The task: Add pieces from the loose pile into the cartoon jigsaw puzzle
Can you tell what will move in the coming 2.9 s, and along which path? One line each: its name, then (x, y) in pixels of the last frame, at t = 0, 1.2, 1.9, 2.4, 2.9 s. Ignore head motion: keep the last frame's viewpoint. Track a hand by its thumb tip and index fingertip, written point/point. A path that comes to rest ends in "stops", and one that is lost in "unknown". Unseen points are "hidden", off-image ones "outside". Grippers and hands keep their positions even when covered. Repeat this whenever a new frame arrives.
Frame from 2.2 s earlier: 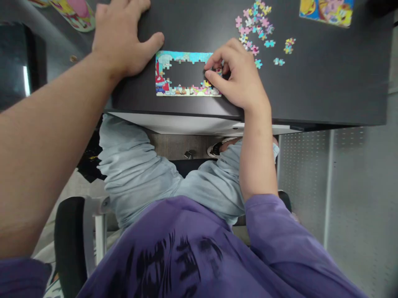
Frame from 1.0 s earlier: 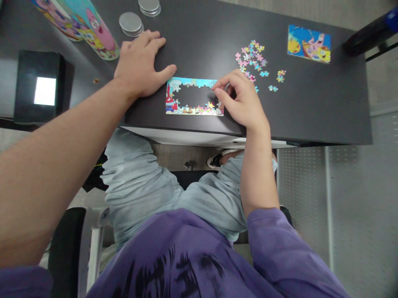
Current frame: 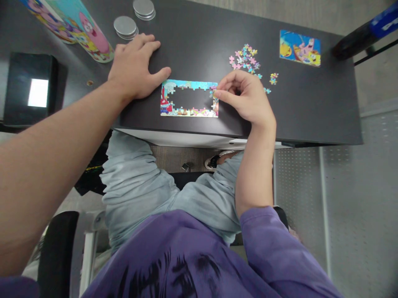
yellow and blue puzzle piece: (212, 93) (201, 96) stops
left hand: (175, 72)/(166, 41) (174, 69)/(159, 42) (171, 62)/(159, 42) (175, 63)/(159, 43) (178, 64)/(159, 43)
right hand: (206, 94)/(215, 92) (203, 93)/(204, 91) (246, 97)/(246, 92) (241, 84)/(241, 80) (238, 87)/(242, 85)

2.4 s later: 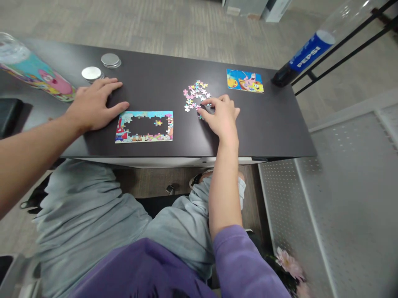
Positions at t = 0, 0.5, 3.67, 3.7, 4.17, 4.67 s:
pink and red puzzle piece: (198, 107) (198, 111) (188, 119) stops
left hand: (128, 99)/(121, 82) (130, 99)/(120, 82) (226, 212)/(229, 209) (226, 212)/(229, 209) (232, 197)/(243, 203) unknown
right hand: (199, 110)/(200, 106) (198, 112)/(201, 110) (213, 97)/(213, 95) (213, 96)/(213, 94) (207, 98)/(217, 97) (209, 102)/(214, 97)

